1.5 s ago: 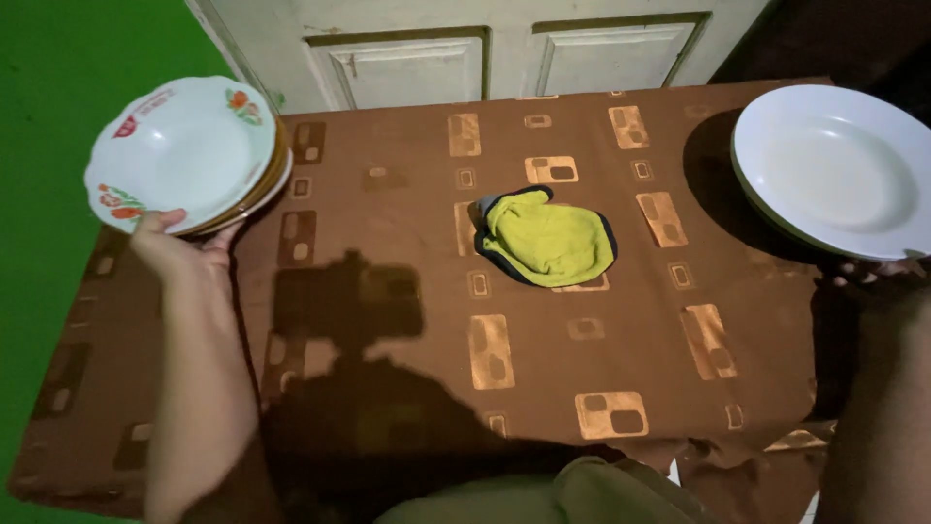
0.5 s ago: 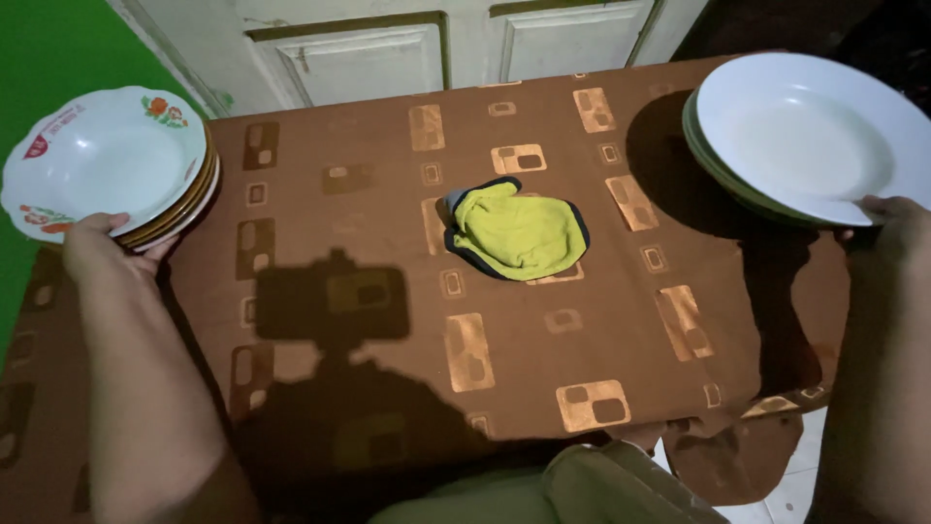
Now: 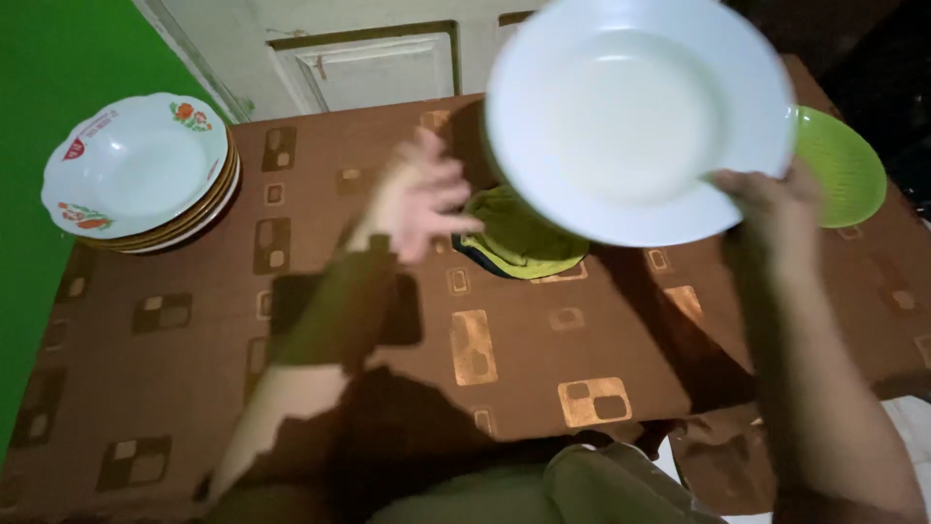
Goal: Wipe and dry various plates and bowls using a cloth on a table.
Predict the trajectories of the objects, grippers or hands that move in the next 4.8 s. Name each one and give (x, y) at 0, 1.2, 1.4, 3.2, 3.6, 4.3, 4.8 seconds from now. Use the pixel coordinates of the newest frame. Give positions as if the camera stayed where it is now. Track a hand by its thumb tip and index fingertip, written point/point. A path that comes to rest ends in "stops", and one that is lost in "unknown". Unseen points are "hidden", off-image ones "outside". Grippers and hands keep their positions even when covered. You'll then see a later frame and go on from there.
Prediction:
stack of large white plates: (640, 119) (85, 159) (93, 160) (111, 157) stops
green plate with dark marks underneath: (832, 167) (734, 124) (613, 101) (82, 157) (220, 187) (478, 243) (482, 253)
green plate with white patch underneath: hidden (650, 149) (523, 144) (109, 220) (112, 200) (121, 153) (121, 153)
yellow and dark gray cloth: (519, 237) (519, 237) (519, 237) (552, 152) (563, 161) (475, 269) (463, 277)
left hand: (422, 148)/(423, 133) (74, 229)/(32, 228) (88, 227)/(35, 222) (42, 164)/(34, 155) unknown
right hand: (714, 181)/(735, 146) (750, 165)/(773, 162) (655, 141)/(667, 135) (545, 180)/(540, 145) (559, 164)/(577, 94) (444, 239)/(442, 172) (434, 255)/(431, 196)

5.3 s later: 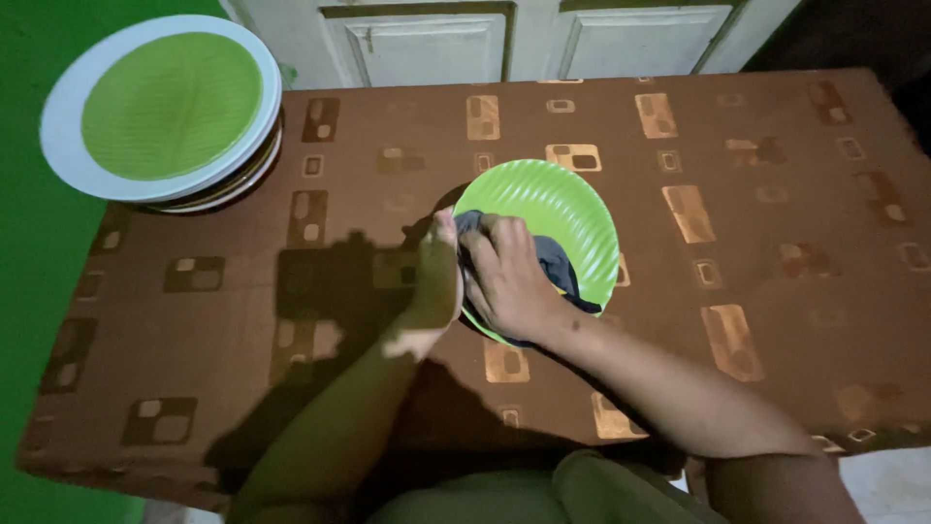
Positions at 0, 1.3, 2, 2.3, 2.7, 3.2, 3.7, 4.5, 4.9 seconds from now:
green plate with dark marks underneath: (534, 250) (515, 237) (525, 243) (520, 240) (525, 239) (523, 241) (528, 243) (519, 235) (513, 239)
yellow and dark gray cloth: (541, 266) (549, 208) (550, 220) (545, 227) (514, 293) (526, 268) (522, 256) (559, 203) (515, 289)
left hand: (447, 220)/(467, 222) (450, 199)/(452, 189) (452, 203)/(454, 190) (440, 204)/(444, 195) (442, 202)/(447, 193) (443, 200)/(454, 192) (439, 204)/(448, 197) (452, 195)/(451, 188) (422, 204)/(421, 206)
right hand: (468, 269)/(467, 235) (530, 202)/(538, 175) (516, 212)/(522, 183) (514, 207)/(520, 190) (457, 280)/(459, 260) (470, 265)/(468, 237) (472, 251)/(481, 235) (528, 198)/(539, 170) (456, 342)/(450, 269)

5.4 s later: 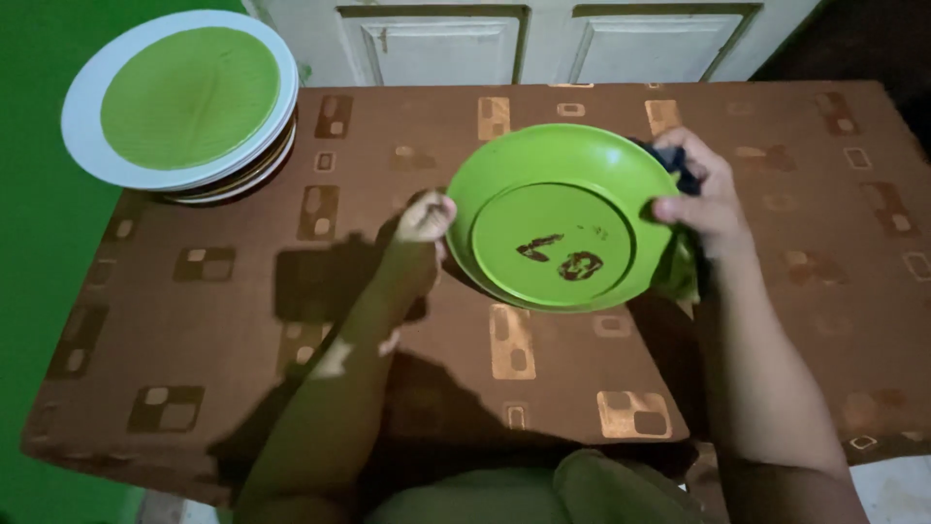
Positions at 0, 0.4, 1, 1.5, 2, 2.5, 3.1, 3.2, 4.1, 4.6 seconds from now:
green plate with dark marks underneath: (561, 218) (528, 220) (553, 240) (520, 237) (517, 225) (524, 226) (505, 229) (508, 227) (520, 244) (544, 280)
yellow and dark gray cloth: (681, 226) (615, 191) (533, 212) (574, 245) (581, 215) (512, 235) (558, 283) (531, 268) (610, 200) (591, 198)
left hand: (447, 195)/(448, 181) (453, 193)/(458, 191) (490, 219)/(492, 212) (444, 201)/(439, 212) (445, 187)/(444, 195) (456, 192)/(454, 198) (429, 193)/(427, 197) (433, 194)/(434, 193) (435, 193)/(430, 198) (482, 209)/(488, 212)
right hand: (647, 209)/(651, 152) (599, 156)/(634, 134) (495, 234)/(494, 212) (555, 212)/(570, 201) (552, 200)/(564, 198) (509, 233)/(516, 222) (511, 282)/(518, 278) (487, 284)/(498, 282) (599, 184)/(598, 176) (515, 236)/(529, 240)

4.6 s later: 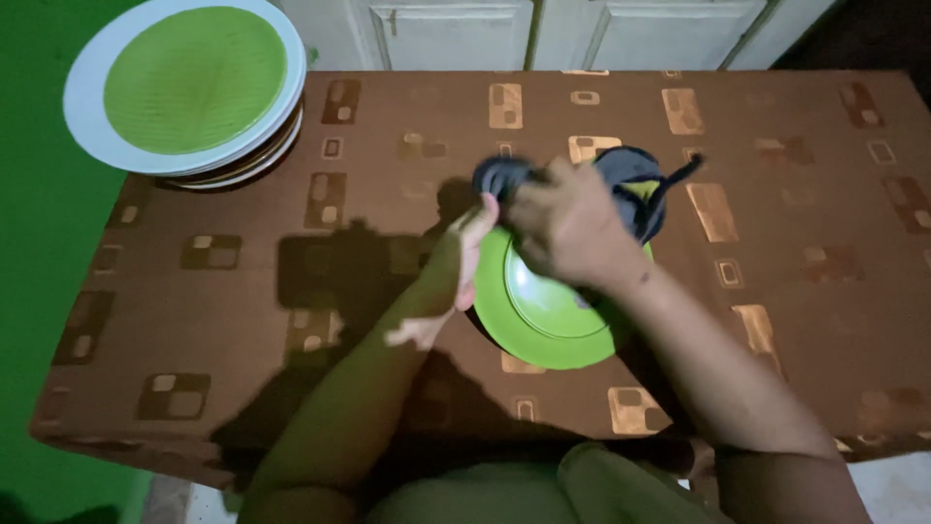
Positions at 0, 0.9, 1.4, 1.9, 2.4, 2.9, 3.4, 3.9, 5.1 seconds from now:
green plate with dark marks underneath: (560, 279) (510, 130) (749, 72) (838, 135) (862, 138) stops
green plate with white patch underneath: (195, 80) (195, 80) (195, 80) (200, 103) (510, 151) (564, 215) (565, 218) (555, 232) (553, 242)
yellow and dark gray cloth: (604, 192) (592, 262) (822, 161) (860, 230) (765, 135) (559, 190) (540, 213) (519, 207) (562, 206)
left hand: (493, 202)/(497, 205) (427, 171)/(419, 169) (282, 139)/(223, 117) (228, 148)/(226, 143) (437, 166)/(459, 148) (541, 267)/(529, 265) (506, 238)/(473, 193) (485, 220)/(470, 200) (473, 189)/(478, 199)
right hand: (525, 230)/(538, 234) (577, 191)/(583, 172) (768, 145)/(773, 138) (805, 152)/(829, 169) (822, 93)/(826, 102) (562, 225)/(573, 173) (562, 214)/(553, 191) (514, 234)/(522, 173) (537, 222)/(554, 162)

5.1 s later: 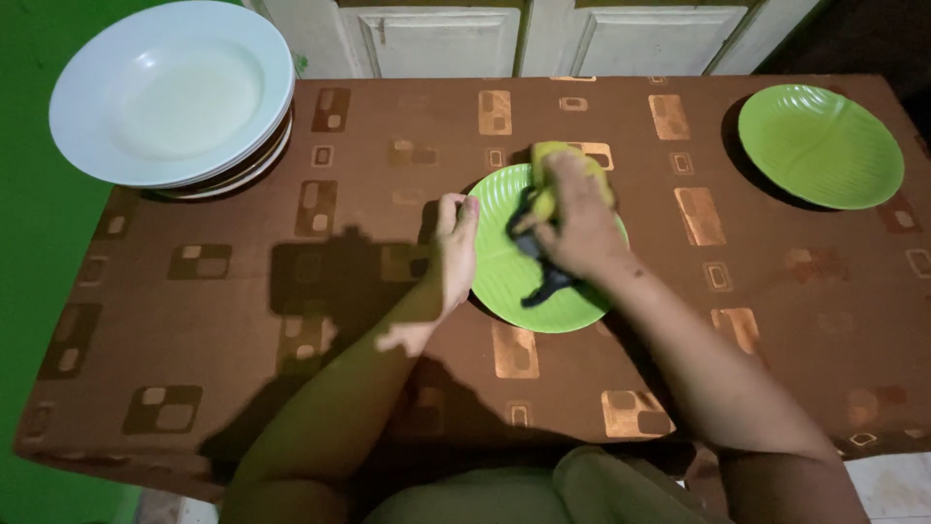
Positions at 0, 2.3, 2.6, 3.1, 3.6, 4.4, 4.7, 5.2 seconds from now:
green plate with white patch underneath: (544, 247) (506, 213) (515, 208) (523, 211) (520, 218) (520, 217) (510, 225) (534, 212)
yellow and dark gray cloth: (553, 211) (554, 182) (489, 233) (480, 235) (506, 209) (488, 235) (519, 238) (650, 247)
left hand: (465, 195)/(470, 205) (438, 183)/(439, 179) (430, 179)/(434, 176) (433, 180)/(439, 167) (452, 180)/(460, 172) (444, 176)/(444, 172) (426, 177)/(438, 178) (441, 169)/(438, 151)
right hand: (528, 227)/(545, 167) (543, 206)/(548, 158) (481, 255)/(469, 211) (468, 264)/(469, 246) (503, 243)/(498, 194) (488, 263)/(467, 219) (497, 314)/(502, 228) (589, 259)/(591, 210)

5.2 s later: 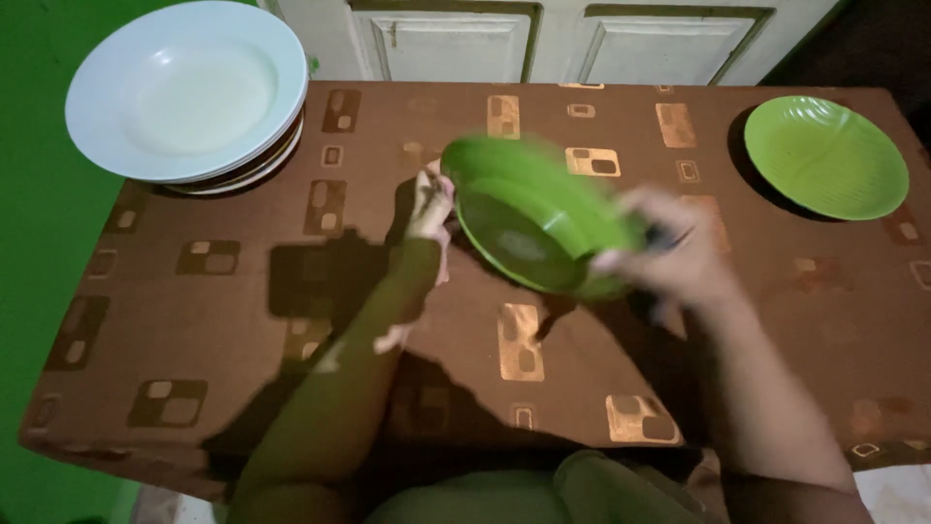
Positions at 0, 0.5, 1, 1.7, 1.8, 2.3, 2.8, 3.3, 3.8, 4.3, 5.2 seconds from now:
green plate with white patch underneath: (543, 218) (529, 233) (528, 236) (535, 227) (551, 232) (565, 244) (550, 265) (464, 182) (547, 215) (514, 224) (530, 232)
yellow and dark gray cloth: (658, 255) (637, 176) (595, 234) (599, 230) (579, 228) (638, 225) (612, 233) (512, 268) (519, 277) (579, 312) (573, 259)
left hand: (451, 174)/(448, 156) (453, 174)/(444, 197) (460, 185)/(454, 198) (482, 209)/(467, 193) (514, 233)/(491, 200) (542, 258)/(528, 211) (537, 253)/(521, 216) (459, 184)/(409, 168) (479, 190)/(483, 183) (444, 187)/(440, 187) (472, 193)/(461, 187)
right hand: (597, 265)/(600, 217) (602, 181)/(629, 157) (566, 232)/(581, 215) (590, 185)/(601, 166) (564, 201)/(576, 164) (610, 185)/(614, 161) (585, 199)/(583, 173) (520, 226)/(540, 210) (507, 251)/(500, 231) (544, 267)/(565, 248) (564, 228)/(583, 199)

